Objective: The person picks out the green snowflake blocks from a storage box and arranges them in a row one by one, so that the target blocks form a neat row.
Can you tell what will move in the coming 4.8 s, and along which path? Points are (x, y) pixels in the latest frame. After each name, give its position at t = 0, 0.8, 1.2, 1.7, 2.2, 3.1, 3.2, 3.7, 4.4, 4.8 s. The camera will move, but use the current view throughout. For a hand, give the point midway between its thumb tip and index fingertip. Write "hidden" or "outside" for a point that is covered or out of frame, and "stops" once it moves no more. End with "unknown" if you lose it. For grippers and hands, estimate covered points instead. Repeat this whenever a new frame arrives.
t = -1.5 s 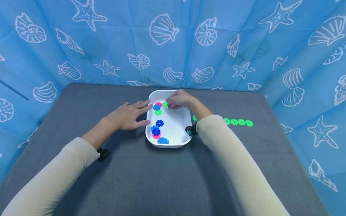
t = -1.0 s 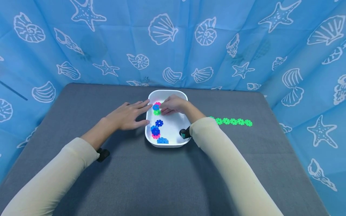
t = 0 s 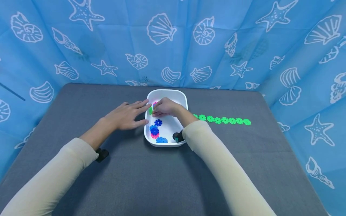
green snowflake block: (151, 110) (150, 111) (150, 111) (152, 112) (154, 112) (177, 100) (185, 99) (216, 104) (244, 115) (256, 122)
right hand: (157, 110) (154, 110) (154, 110) (157, 110) (159, 110) (181, 98) (191, 97) (223, 102) (248, 114) (260, 121)

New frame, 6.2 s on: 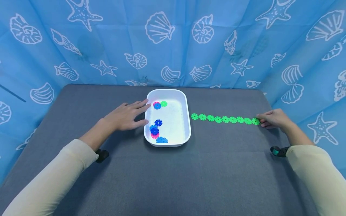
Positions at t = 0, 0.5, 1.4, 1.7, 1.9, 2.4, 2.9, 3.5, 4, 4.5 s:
green snowflake block: (164, 104) (164, 104) (164, 104) (164, 104) (164, 104) (162, 103) (154, 103) (151, 105) (150, 104) (153, 102)
right hand: (261, 118) (252, 103) (187, 87) (176, 94) (172, 100) (169, 102) (162, 102) (156, 105) (154, 106) (153, 108)

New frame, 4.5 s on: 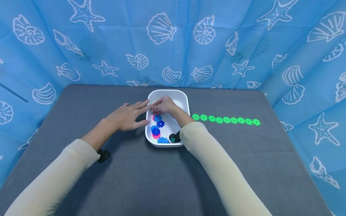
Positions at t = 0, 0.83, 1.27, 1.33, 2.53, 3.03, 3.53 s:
green snowflake block: (155, 102) (161, 99) (182, 96) (188, 96) (261, 116) (265, 122) (264, 123)
right hand: (154, 108) (167, 98) (189, 94) (194, 95) (266, 113) (272, 119) (272, 121)

